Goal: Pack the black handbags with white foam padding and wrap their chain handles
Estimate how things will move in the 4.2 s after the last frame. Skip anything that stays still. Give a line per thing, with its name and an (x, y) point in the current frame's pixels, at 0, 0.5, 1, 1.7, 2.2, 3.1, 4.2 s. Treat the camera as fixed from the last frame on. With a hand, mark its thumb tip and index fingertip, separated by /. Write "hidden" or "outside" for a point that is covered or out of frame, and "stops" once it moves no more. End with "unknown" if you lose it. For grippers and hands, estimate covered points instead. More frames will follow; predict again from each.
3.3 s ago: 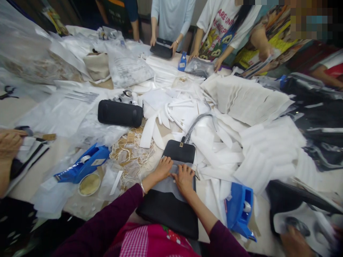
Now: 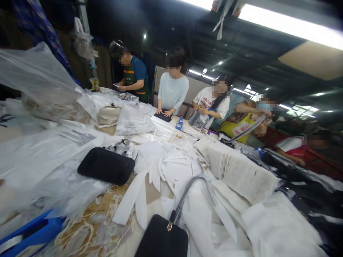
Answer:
black handbag: (163, 241) (163, 241) (163, 241) (163, 241) (163, 241) (163, 241) outside
thin white foam strip: hidden hidden (193, 166) outside outside outside hidden

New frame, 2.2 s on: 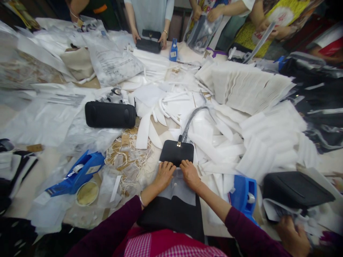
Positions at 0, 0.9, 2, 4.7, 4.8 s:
black handbag: (174, 198) (174, 198) (173, 212) (165, 219) (166, 218)
left hand: (173, 176)/(176, 169) (173, 177)/(178, 171) (177, 197)/(178, 182) (151, 197)/(162, 206) (155, 192)/(165, 197)
right hand: (182, 169)/(179, 169) (180, 169)/(180, 168) (175, 188)/(173, 183) (173, 190)/(172, 186) (172, 191)/(171, 186)

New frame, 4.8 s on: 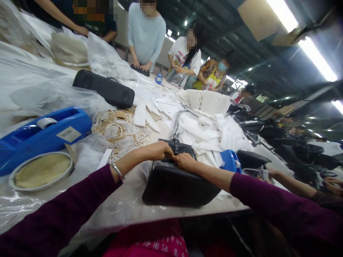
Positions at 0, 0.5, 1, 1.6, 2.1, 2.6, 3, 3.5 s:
left hand: (162, 157)/(174, 161) (168, 166)/(176, 160) (169, 165)/(176, 159) (172, 168)/(177, 168) (172, 168)/(177, 168) (171, 169)/(176, 169) (172, 169)/(175, 169) (171, 166)/(178, 164)
right hand: (177, 164)/(173, 162) (177, 164)/(176, 166) (180, 164)/(179, 166) (180, 160)/(180, 160) (180, 158)/(180, 158) (181, 162)/(181, 162) (182, 164)/(181, 165) (185, 166)/(181, 166)

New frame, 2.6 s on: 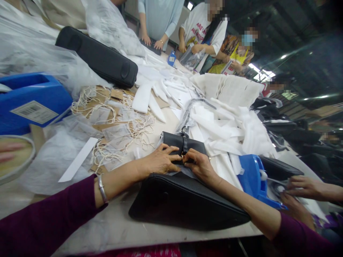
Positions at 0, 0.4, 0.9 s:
left hand: (174, 173)/(180, 173) (174, 172)/(179, 173) (173, 169)/(184, 167)
right hand: (187, 163)/(187, 165) (189, 167)/(187, 169) (193, 171)/(188, 171)

